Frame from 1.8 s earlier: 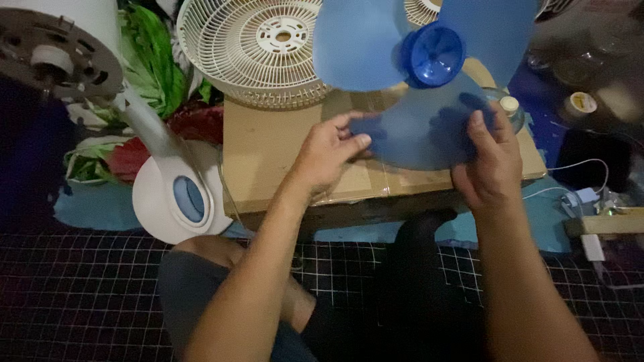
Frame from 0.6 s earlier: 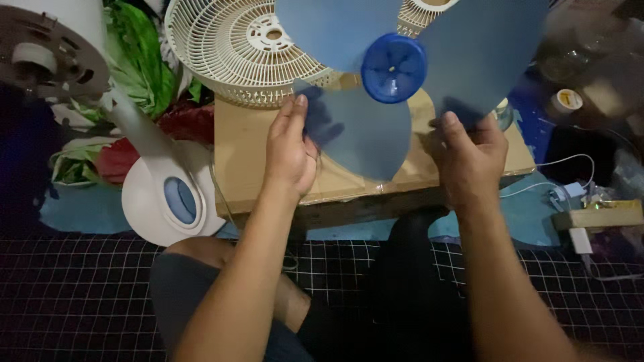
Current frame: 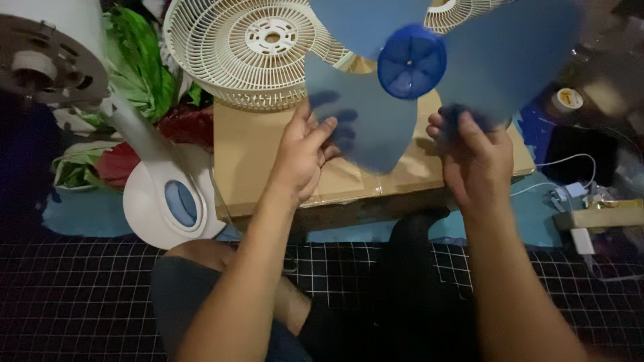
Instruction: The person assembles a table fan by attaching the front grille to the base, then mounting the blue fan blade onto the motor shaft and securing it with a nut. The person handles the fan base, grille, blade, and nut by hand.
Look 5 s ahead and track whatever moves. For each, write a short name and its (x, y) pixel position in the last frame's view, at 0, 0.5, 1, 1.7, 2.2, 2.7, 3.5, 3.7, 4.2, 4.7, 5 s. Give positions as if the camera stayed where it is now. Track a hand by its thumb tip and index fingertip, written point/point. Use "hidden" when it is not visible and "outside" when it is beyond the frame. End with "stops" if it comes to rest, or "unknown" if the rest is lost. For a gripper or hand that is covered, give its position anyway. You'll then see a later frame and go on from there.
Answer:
blue three-wing fan blade: (412, 62) (420, 72) (407, 72) (394, 78) (410, 59) (400, 73) (412, 53) (410, 61) (414, 74) (424, 57) (410, 61)
left hand: (331, 120)/(327, 89) (339, 125)/(338, 102) (318, 111)/(320, 93) (321, 111)/(321, 91) (366, 145)/(367, 111) (362, 146)/(372, 122) (333, 120)/(337, 105) (332, 119)/(338, 105) (334, 119)/(339, 105) (338, 122)/(342, 103) (325, 115)/(328, 98)
right hand: (467, 117)/(463, 103) (467, 118)/(475, 101) (465, 119)/(477, 97) (469, 122)/(465, 103) (467, 130)/(473, 116) (458, 129)/(448, 116) (483, 114)/(479, 108) (509, 107)/(517, 103) (486, 124)/(484, 111) (476, 125)/(474, 108) (458, 108)/(470, 86)

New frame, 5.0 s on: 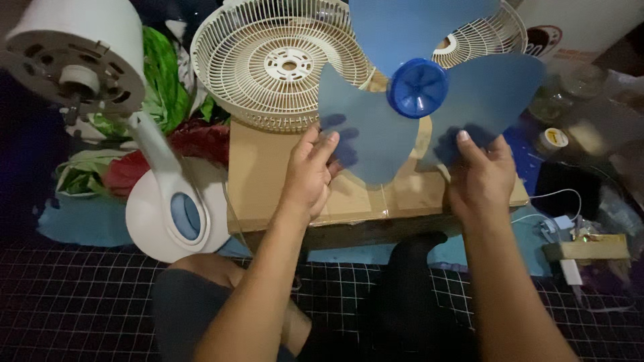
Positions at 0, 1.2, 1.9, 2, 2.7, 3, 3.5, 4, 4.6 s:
blue three-wing fan blade: (418, 88) (400, 80) (408, 95) (413, 99) (408, 168) (409, 162) (394, 161) (400, 161) (402, 159)
white fan stand with motor: (155, 147) (155, 147) (155, 147) (155, 147) (155, 147) (155, 147) (155, 147) (145, 138) (143, 142)
left hand: (334, 134)/(337, 118) (343, 147)/(331, 108) (344, 144)/(337, 115) (347, 145)/(337, 114) (323, 135)/(324, 119) (320, 149)/(321, 133) (262, 156)/(252, 142) (169, 123)/(117, 116) (154, 122)/(114, 125)
right hand: (461, 134)/(472, 115) (453, 138)/(462, 118) (455, 146)/(465, 126) (461, 149)/(471, 128) (485, 187)/(489, 163) (480, 181)/(481, 166) (463, 179)/(465, 168) (467, 180)/(469, 167) (468, 180)/(474, 168)

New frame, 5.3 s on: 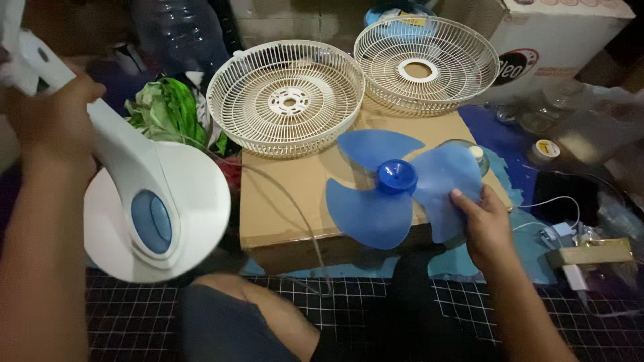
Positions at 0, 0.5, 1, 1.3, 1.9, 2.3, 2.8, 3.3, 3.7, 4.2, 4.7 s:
blue three-wing fan blade: (396, 177) (402, 174) (420, 170) (425, 171) (553, 158) (608, 217) (552, 243) (530, 249) stops
white fan stand with motor: (107, 131) (191, 149) (246, 132) (277, 129) (325, 115) (332, 113) (330, 112) (323, 114) (319, 109) (316, 94) (328, 97)
left hand: (96, 94)/(81, 82) (188, 102)/(177, 91) (248, 82)/(240, 69) (278, 80)/(270, 65) (333, 71)/(329, 64) (340, 62)/(336, 56) (339, 64)/(339, 56) (337, 66)/(327, 52) (334, 64)/(322, 51) (311, 83)/(315, 74) (354, 139)/(318, 101)
right hand: (456, 192)/(458, 178) (463, 190)/(464, 175) (480, 188)/(482, 174) (486, 187)/(487, 175) (609, 213)/(615, 201) outside (577, 291)/(593, 287) (479, 281)/(467, 277) (399, 154)/(396, 129) (299, 86)/(332, 31) (308, 85)/(333, 45)

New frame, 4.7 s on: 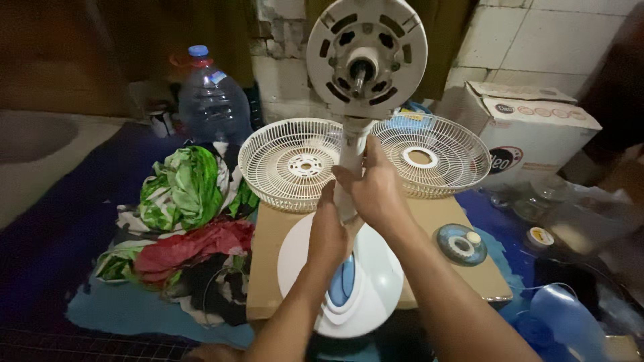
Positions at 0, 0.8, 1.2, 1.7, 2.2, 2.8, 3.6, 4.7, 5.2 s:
white fan stand with motor: (348, 177) (357, 166) (351, 163) (350, 166) (354, 166) (356, 167) (356, 174) stops
white rear grille with slotted hub: (305, 166) (305, 166) (305, 166) (305, 166) (296, 165) (269, 147) (95, 53) (396, 68) (373, 79)
left hand: (368, 213)/(337, 178) (350, 206)/(338, 174) (298, 213)/(289, 197) (292, 199)/(277, 193) (281, 192)/(239, 193) (248, 202)/(245, 195) (113, 220)/(27, 186) (249, 153)/(251, 121) (227, 156)/(244, 133)
right hand: (335, 169)/(356, 139) (343, 166)/(363, 132) (338, 173)/(359, 150) (338, 169)/(359, 150) (328, 212)/(355, 211) (330, 213)/(357, 205) (391, 162)/(388, 150) (495, 171)/(464, 152) (475, 172)/(440, 158)

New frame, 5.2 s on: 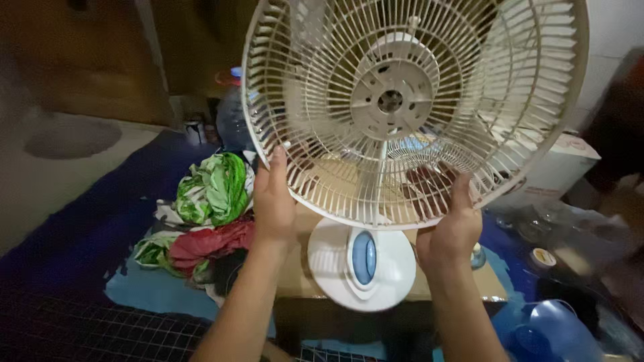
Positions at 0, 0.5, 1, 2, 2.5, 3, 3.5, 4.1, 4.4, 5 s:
left hand: (277, 151)/(288, 136) (278, 142)/(285, 129) (270, 128)/(276, 115) (318, 179)/(321, 168) (309, 176)/(323, 169) (305, 165)/(311, 168) (280, 144)/(283, 140) (305, 145)/(263, 123) (306, 165)/(307, 177) (280, 95)/(251, 76)
right hand: (469, 176)/(442, 165) (471, 171)/(445, 160) (461, 173)/(441, 165) (448, 176)/(446, 168) (477, 168)/(478, 158) (477, 165)/(474, 155) (504, 161)/(497, 157) (412, 186)/(401, 182) (432, 186)/(424, 179) (454, 183)/(448, 175)

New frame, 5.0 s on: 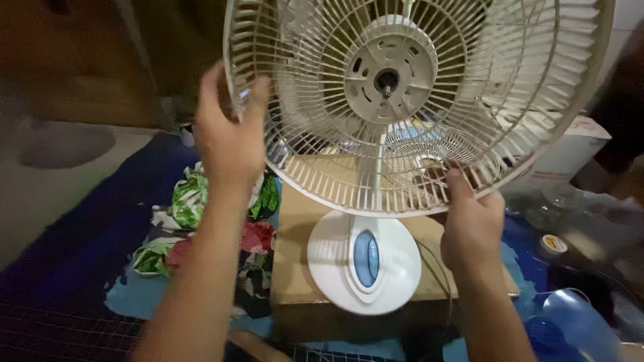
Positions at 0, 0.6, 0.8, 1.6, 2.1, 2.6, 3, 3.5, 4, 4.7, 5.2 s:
white fan stand with motor: (370, 168) (370, 168) (370, 168) (370, 168) (370, 168) (372, 182) (373, 171) (370, 170) (364, 179) (320, 201) (305, 220)
white rear grille with slotted hub: (386, 81) (391, 82) (393, 83) (393, 78) (392, 82) (393, 79) (390, 80) (381, 82) (363, 76) (434, 135) (412, 185)
left hand: (266, 85)/(234, 66) (266, 123)/(257, 101) (261, 106)/(252, 77) (276, 112)/(215, 75) (396, 111)/(387, 63) (396, 98)/(386, 64) (387, 184)/(375, 158) (388, 212)/(357, 184) (370, 217)/(363, 203) (289, 231)/(297, 199) (265, 248)/(286, 216)
right hand: (456, 171)/(449, 163) (466, 161)/(470, 151) (471, 154)/(469, 147) (474, 142)/(476, 136) (443, 162)/(456, 156) (348, 237)/(374, 207) (364, 242)/(380, 216) (397, 214)/(400, 203) (378, 182)/(390, 158) (336, 240)/(348, 224) (309, 264)/(321, 249)

